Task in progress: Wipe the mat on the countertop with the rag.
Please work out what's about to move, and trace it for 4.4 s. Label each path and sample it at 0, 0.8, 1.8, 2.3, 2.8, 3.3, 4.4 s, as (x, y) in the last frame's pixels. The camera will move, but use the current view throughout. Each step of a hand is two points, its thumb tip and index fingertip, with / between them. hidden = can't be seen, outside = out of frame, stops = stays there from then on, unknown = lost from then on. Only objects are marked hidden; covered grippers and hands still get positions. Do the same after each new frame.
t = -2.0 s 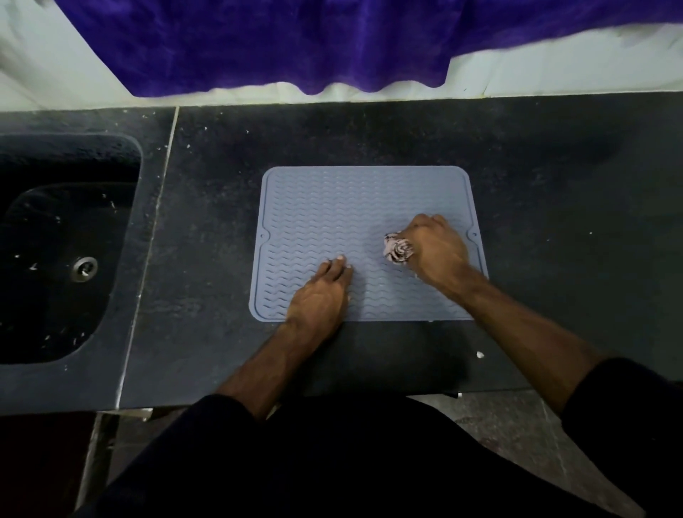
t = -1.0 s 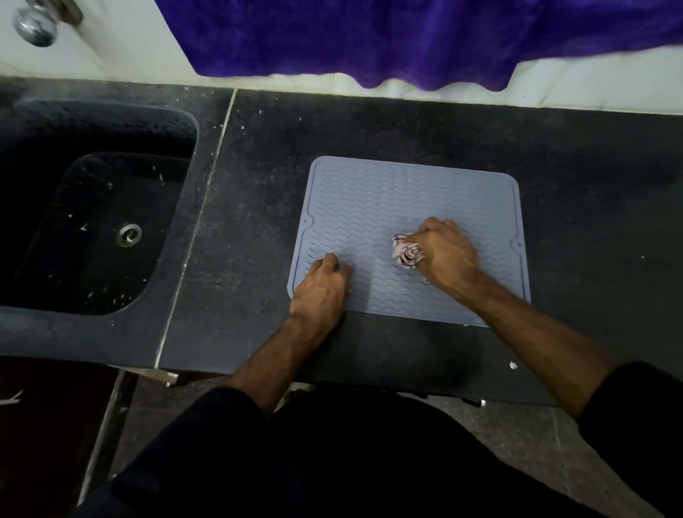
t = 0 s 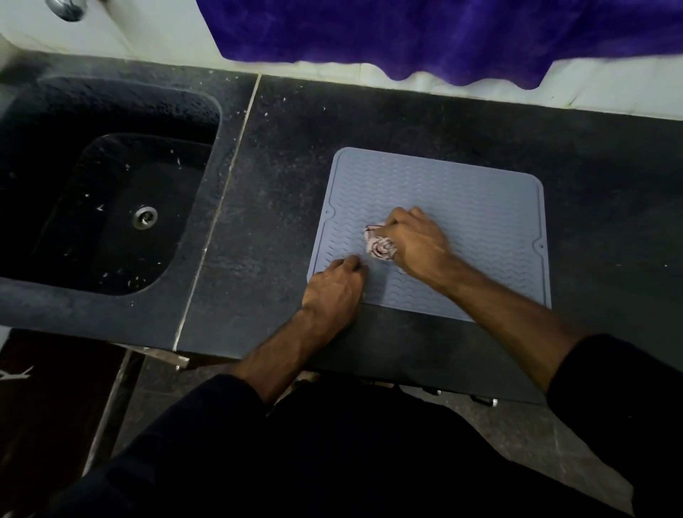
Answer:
checkered rag: (380, 245) (366, 241) (377, 260) (404, 270) (409, 271) (398, 272) (444, 268)
left hand: (361, 289)/(365, 259) (357, 288)/(363, 251) (356, 284)/(358, 261) (359, 287)/(359, 271) (361, 277)/(350, 274) (363, 274)/(352, 272) (387, 290)/(390, 256)
right hand: (388, 257)/(380, 229) (373, 246)/(363, 222) (383, 267)/(376, 252) (409, 277)/(398, 257) (412, 278)/(404, 260) (404, 271)/(396, 261) (450, 273)/(451, 257)

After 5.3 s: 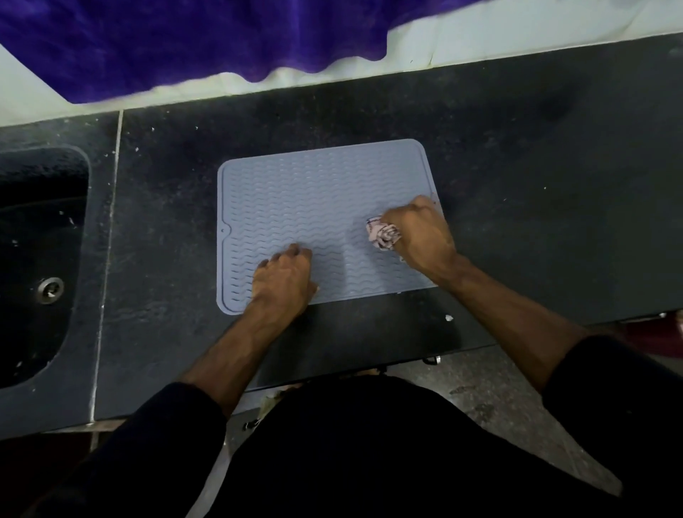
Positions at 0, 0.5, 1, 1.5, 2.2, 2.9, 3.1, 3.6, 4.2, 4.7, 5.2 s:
checkered rag: (383, 234) (411, 229) (404, 242) (416, 246) (400, 252) (443, 250) (435, 248) (389, 257) (361, 256) (328, 263) (310, 267)
left hand: (316, 285)/(304, 250) (319, 287)/(308, 250) (319, 289)/(309, 253) (317, 289)/(307, 253) (320, 289)/(309, 250) (318, 288)/(309, 252) (318, 288)/(309, 255) (313, 290)/(300, 262) (274, 300)/(268, 277) (255, 303)/(253, 280) (220, 286)/(212, 251)
right hand: (390, 238)/(389, 224) (417, 231)/(418, 220) (411, 246)/(408, 231) (426, 247)/(424, 237) (408, 260)/(403, 239) (443, 254)/(442, 235) (438, 254)/(438, 236) (393, 264)/(391, 244) (367, 263)/(365, 249) (334, 268)/(331, 252) (318, 270)/(313, 255)

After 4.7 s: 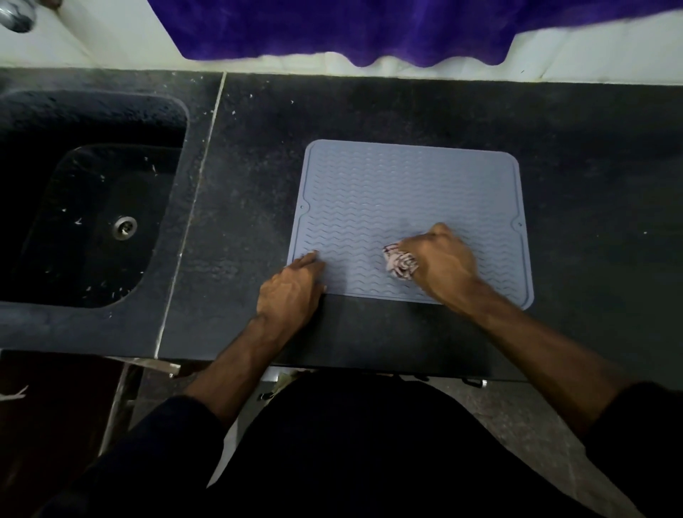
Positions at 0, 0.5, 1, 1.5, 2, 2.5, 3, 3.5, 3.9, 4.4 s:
checkered rag: (400, 262) (382, 262) (340, 260) (314, 269) (311, 280) (318, 287) (335, 291) (355, 292) (339, 272) (374, 256)
left hand: (322, 284)/(323, 262) (294, 260)/(292, 225) (292, 252)/(281, 221) (288, 252)/(288, 225) (291, 257)/(296, 233) (294, 261)/(296, 234) (291, 268)/(295, 238) (301, 264)/(298, 243) (303, 268)/(301, 252) (323, 265)/(319, 224)
right hand: (406, 268)/(405, 252) (389, 267)/(386, 250) (351, 262)/(349, 255) (322, 269)/(315, 254) (319, 281)/(311, 262) (323, 287)/(313, 274) (341, 291)/(327, 275) (361, 290)/(348, 275) (347, 274)/(336, 254) (381, 263)/(381, 251)

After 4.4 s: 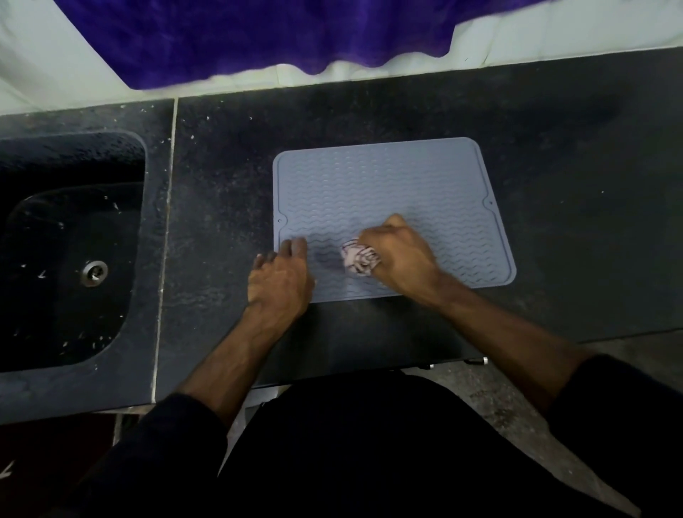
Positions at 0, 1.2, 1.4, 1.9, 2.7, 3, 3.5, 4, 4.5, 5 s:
checkered rag: (360, 257) (382, 287) (418, 284) (438, 281) (430, 270) (455, 274) (469, 275) (462, 270) (508, 261) (488, 156)
left hand: (311, 275)/(299, 235) (322, 289)/(319, 238) (323, 289)/(319, 239) (324, 289)/(320, 238) (348, 292)/(332, 230) (360, 292)/(350, 230) (362, 294)/(351, 231) (361, 296)/(350, 230) (367, 287)/(347, 233) (428, 177)/(437, 136)
right hand: (368, 262)/(366, 251) (394, 283)/(385, 276) (427, 284)/(417, 273) (445, 281)/(432, 266) (437, 274)/(428, 255) (468, 282)/(451, 261) (478, 284)/(462, 261) (468, 273)/(451, 254) (511, 264)/(504, 248) (493, 154)/(495, 157)

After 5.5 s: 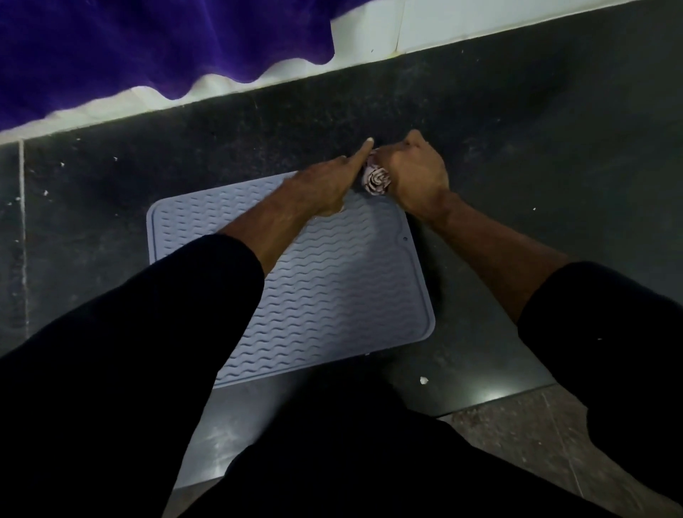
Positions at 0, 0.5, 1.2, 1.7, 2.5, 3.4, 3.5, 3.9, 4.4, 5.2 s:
checkered rag: (376, 178) (390, 225) (392, 243) (379, 200) (430, 343) (357, 296) (324, 282) (191, 222) (166, 210) (148, 225)
left hand: (344, 210)/(367, 137) (338, 202)/(367, 154) (338, 204)/(363, 153) (346, 198)/(365, 155) (357, 184)/(362, 152) (235, 263)/(234, 224) (198, 270)/(193, 233) (132, 262)/(123, 214) (132, 230)/(111, 174) (129, 222)/(132, 197)
right hand: (376, 172)/(377, 167) (396, 230)/(396, 211) (398, 244)/(391, 225) (388, 193)/(388, 190) (439, 365)/(428, 334) (360, 301)/(351, 283) (324, 290)/(317, 272) (196, 229)/(194, 217) (170, 219)/(171, 204) (156, 229)/(154, 213)

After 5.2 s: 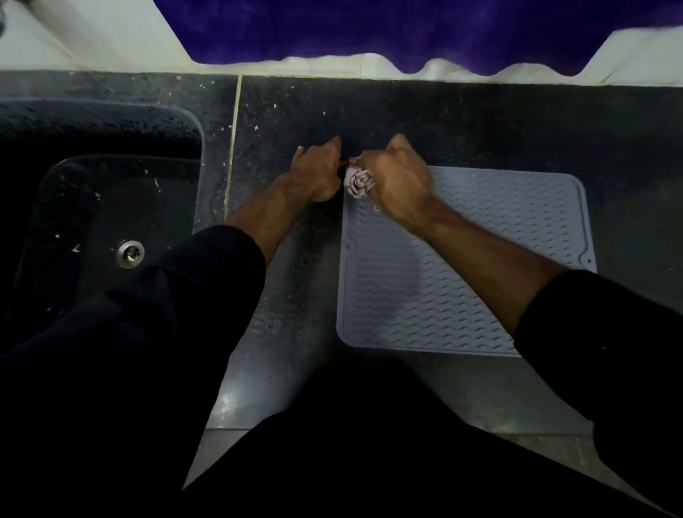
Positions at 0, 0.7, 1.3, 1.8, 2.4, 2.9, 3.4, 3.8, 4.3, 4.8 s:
checkered rag: (359, 182) (350, 212) (353, 245) (359, 333) (362, 338) (392, 350) (453, 349) (454, 346) (459, 284) (456, 277)
left hand: (332, 175)/(336, 153) (332, 180)/(335, 146) (346, 210)/(348, 148) (345, 218)/(352, 154) (346, 290)/(352, 215) (352, 303)/(359, 224) (358, 313)/(360, 227) (355, 313)/(363, 227) (390, 313)/(400, 232) (390, 313)/(399, 233)
right hand: (366, 187)/(365, 172) (359, 206)/(359, 195) (359, 251)/(353, 230) (366, 349)/(350, 319) (373, 347)/(349, 325) (402, 354)/(375, 339) (466, 363)/(444, 348) (457, 345)/(431, 338) (457, 289)/(444, 272) (462, 297)/(449, 261)

